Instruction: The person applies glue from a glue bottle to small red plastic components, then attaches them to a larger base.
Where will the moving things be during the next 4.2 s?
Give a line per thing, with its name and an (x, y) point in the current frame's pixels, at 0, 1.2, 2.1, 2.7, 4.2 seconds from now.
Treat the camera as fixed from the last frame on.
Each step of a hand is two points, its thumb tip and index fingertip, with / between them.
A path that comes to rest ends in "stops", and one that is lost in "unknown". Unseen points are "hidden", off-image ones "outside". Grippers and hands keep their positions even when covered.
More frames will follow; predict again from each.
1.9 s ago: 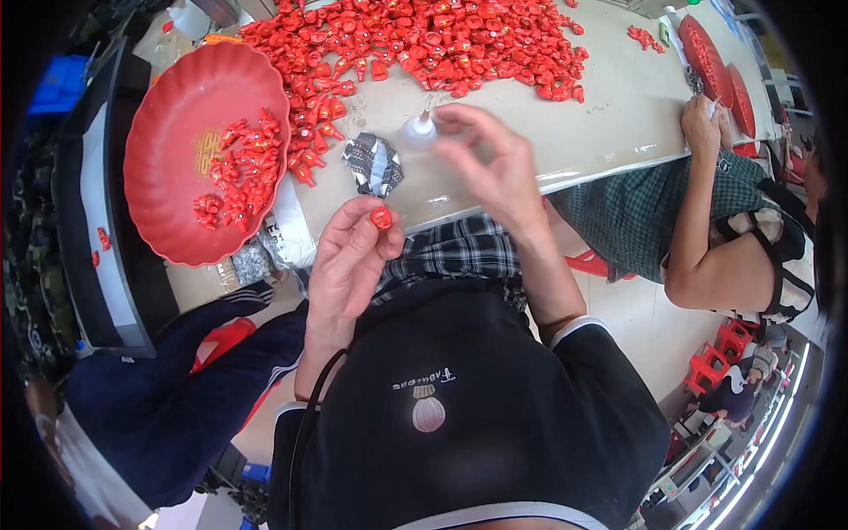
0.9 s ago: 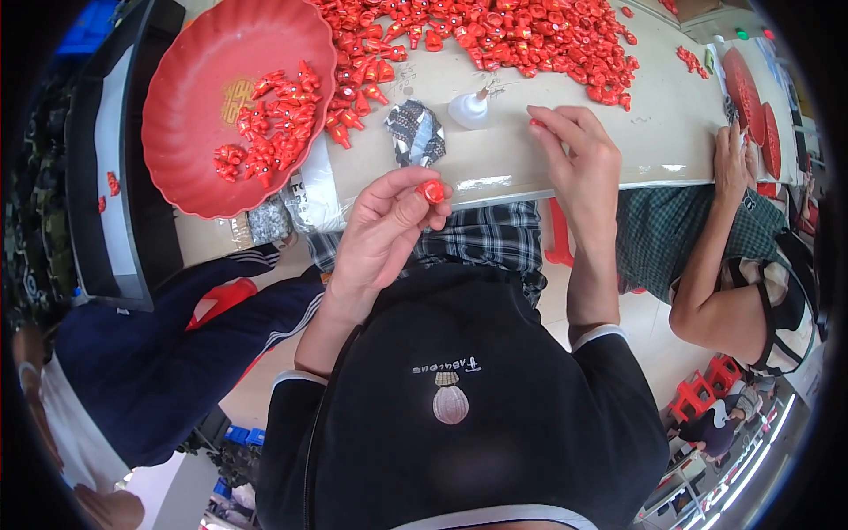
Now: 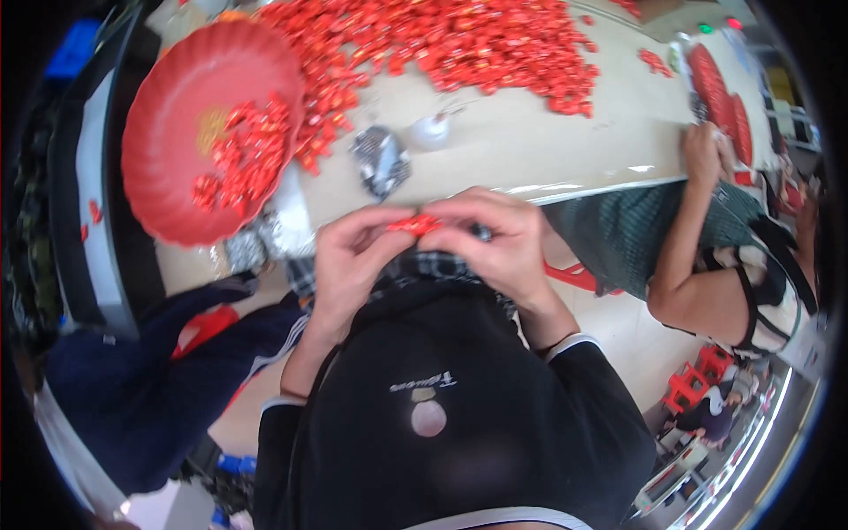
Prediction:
red pointed figurine head piece: (405, 225) (410, 236) (405, 234) (404, 244) (403, 226)
red figurine body piece: (428, 224) (429, 239) (423, 236) (421, 246) (418, 228)
left hand: (404, 234)/(405, 208) (408, 240)/(412, 221) (402, 240)/(404, 218) (402, 249)/(406, 229) (396, 228)/(399, 216)
right hand: (428, 240)/(429, 209) (436, 247)/(432, 219) (431, 245)/(426, 215) (428, 257)/(425, 228) (426, 234)/(419, 214)

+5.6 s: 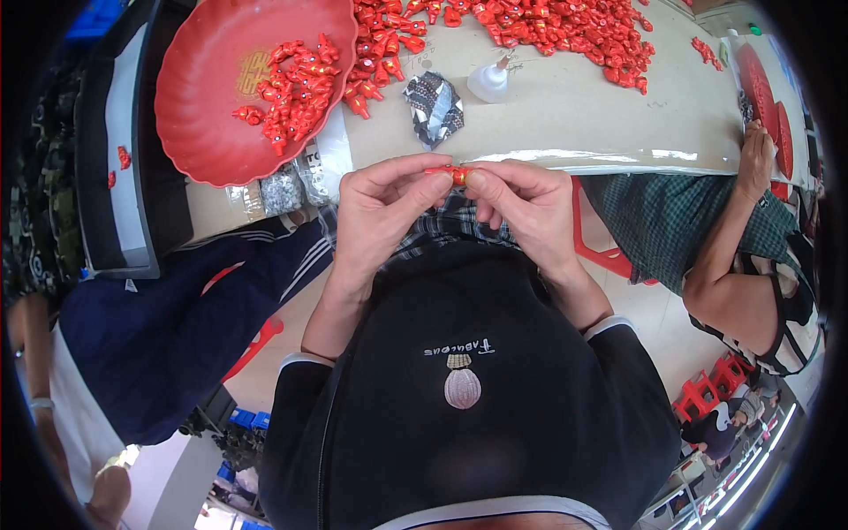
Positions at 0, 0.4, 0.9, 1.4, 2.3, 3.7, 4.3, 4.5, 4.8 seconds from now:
red pointed figurine head piece: (444, 172) (444, 172) (447, 176) (446, 181) (446, 192) (441, 189) (441, 194) (440, 197) (444, 204)
red figurine body piece: (462, 176) (467, 172) (470, 176) (471, 181) (472, 193) (468, 188) (467, 193) (465, 195) (471, 201)
left hand: (442, 177)/(446, 156) (442, 179)/(446, 157) (446, 186)/(450, 163) (447, 191)/(450, 164) (446, 209)/(450, 174) (443, 203)/(444, 171) (441, 210)/(445, 175) (437, 211)/(441, 178) (443, 220)/(451, 188)
right hand: (476, 178)/(464, 170) (474, 181)/(464, 165) (474, 185)/(466, 169) (474, 190)/(467, 172) (474, 209)/(470, 180) (471, 200)/(463, 173) (468, 207)/(465, 177) (466, 210)/(463, 177) (475, 217)/(467, 181)

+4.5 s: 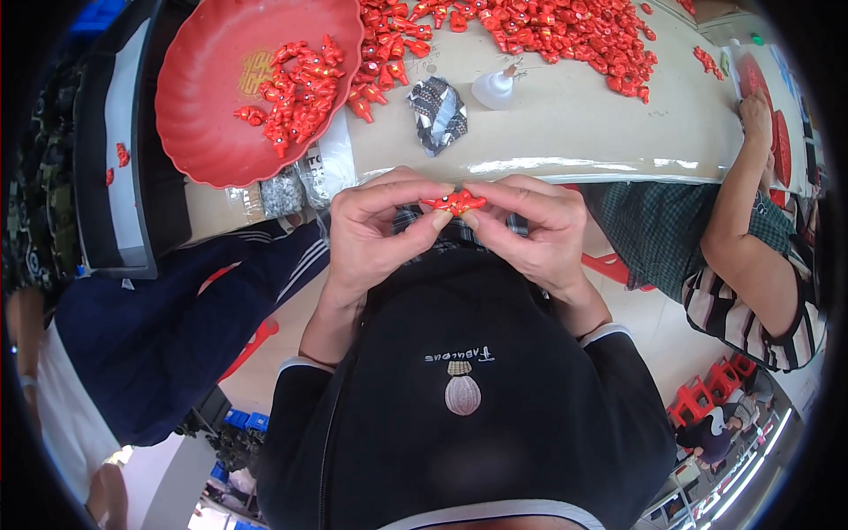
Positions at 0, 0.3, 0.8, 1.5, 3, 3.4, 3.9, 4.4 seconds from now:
red pointed figurine head piece: (445, 203) (449, 210) (450, 206) (448, 190) (449, 189) (450, 188) (453, 234) (450, 210)
red figurine body piece: (470, 201) (476, 207) (475, 205) (473, 187) (474, 187) (474, 187) (487, 231) (479, 208)
left hand: (442, 217)/(447, 184) (447, 226)/(456, 195) (443, 223)/(453, 192) (449, 205)/(454, 174) (451, 201)/(452, 175) (451, 197)/(452, 173) (451, 251)/(459, 216) (451, 227)/(453, 191)
right hand: (471, 216)/(469, 184) (480, 224)/(473, 188) (477, 220)/(475, 186) (476, 202)/(470, 177) (477, 199)/(470, 180) (478, 196)/(470, 181) (488, 246)/(487, 209) (485, 227)/(476, 196)

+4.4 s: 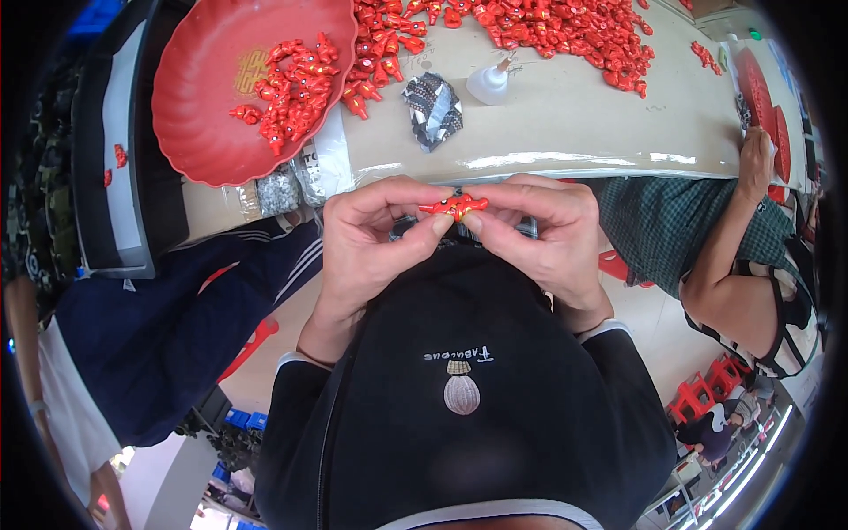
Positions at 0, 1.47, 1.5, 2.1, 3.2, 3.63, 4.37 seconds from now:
red pointed figurine head piece: (443, 207) (447, 190) (447, 191) (447, 192) (457, 181) (460, 194) (459, 201)
red figurine body piece: (472, 204) (469, 191) (469, 192) (469, 195) (475, 174) (474, 178) (469, 183)
left hand: (443, 223)/(445, 188) (447, 200)/(449, 172) (448, 201)/(450, 173) (448, 201)/(451, 180) (449, 194)/(453, 164) (458, 216)/(463, 159) (462, 233)/(467, 178)
right hand: (478, 223)/(469, 192) (478, 207)/(475, 178) (478, 208)/(475, 178) (477, 211)/(472, 180) (489, 182)/(480, 156) (490, 181)/(482, 159) (483, 175)/(481, 167)

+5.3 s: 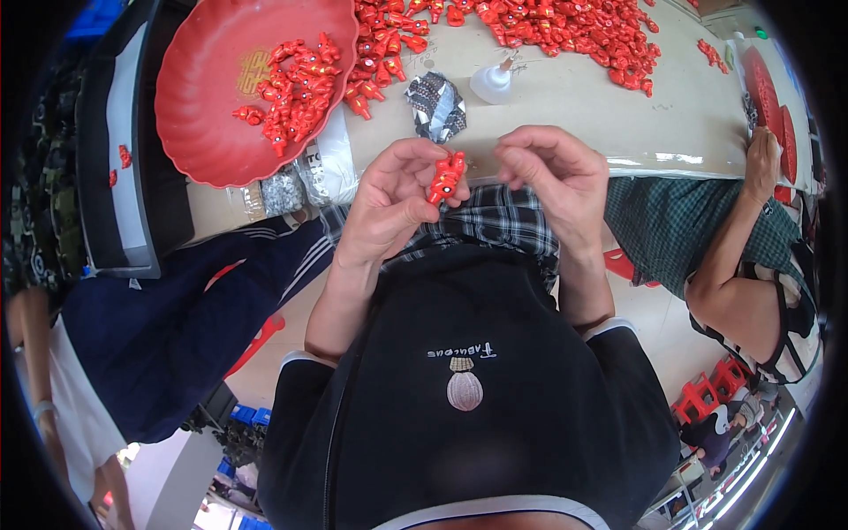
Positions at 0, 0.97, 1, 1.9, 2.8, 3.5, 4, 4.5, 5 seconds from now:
translucent glue bottle: (492, 83) (523, 106) (529, 112) (560, 176) (554, 159) (521, 173) (525, 169) (527, 164) (564, 187)
red pointed figurine head piece: (441, 187) (437, 163) (437, 162) (429, 161) (439, 175) (463, 172) (463, 175) (468, 190) (451, 168)
red figurine body piece: (454, 166) (444, 143) (444, 141) (441, 141) (458, 162) (483, 174) (480, 170) (477, 170) (460, 150)
left hand: (437, 223)/(442, 149) (450, 196)/(433, 137) (449, 195)/(433, 137) (433, 187)/(428, 132) (418, 185)/(449, 143) (443, 166)/(458, 154) (443, 168)/(455, 156) (463, 210)/(474, 152) (448, 195)/(450, 139)
right hand: (505, 157)/(500, 141) (505, 117)/(516, 82) (509, 124)/(521, 86) (538, 194)/(548, 148) (533, 173)/(539, 130) (480, 195)/(484, 159) (483, 189)/(486, 158) (487, 177)/(490, 149) (535, 203)/(549, 160)

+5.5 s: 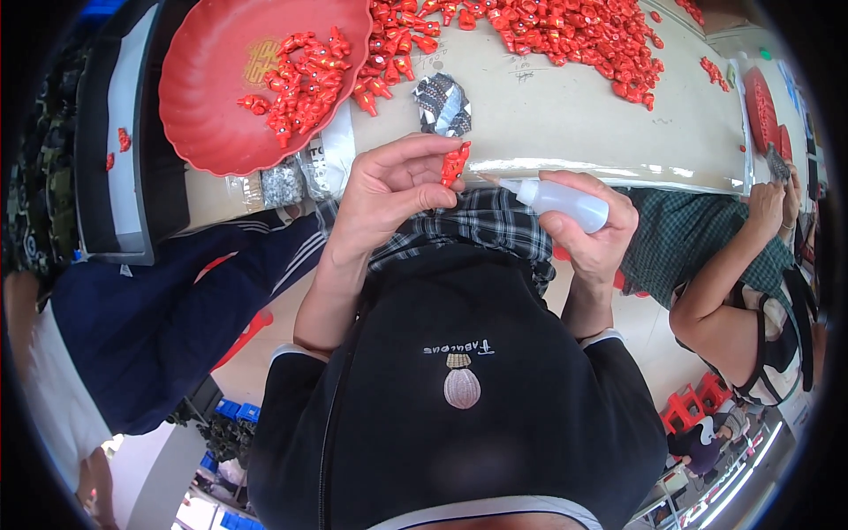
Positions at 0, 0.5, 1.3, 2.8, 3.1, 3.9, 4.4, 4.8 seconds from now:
translucent glue bottle: (563, 203) (561, 200) (558, 201) (530, 97) (522, 98) stops
red pointed figurine head piece: (452, 170) (451, 171) (451, 171) (448, 173) (449, 180) (465, 207) (460, 195) (461, 197)
red figurine body piece: (461, 154) (462, 153) (460, 153) (458, 160) (462, 165) (479, 198) (479, 203) hidden
left hand: (451, 197)/(455, 139) (453, 204)/(456, 136) (453, 205)/(455, 135) (446, 194)/(449, 146) (442, 200)/(450, 153) (452, 223)/(476, 184) (443, 187)/(452, 167) (442, 182)/(445, 174)
right hand: (534, 219)/(550, 175) (531, 216)/(546, 174) (529, 217)/(544, 173) (511, 108)/(520, 81) (537, 115)/(556, 87) (487, 202)/(475, 177) (482, 221)/(482, 187) unknown

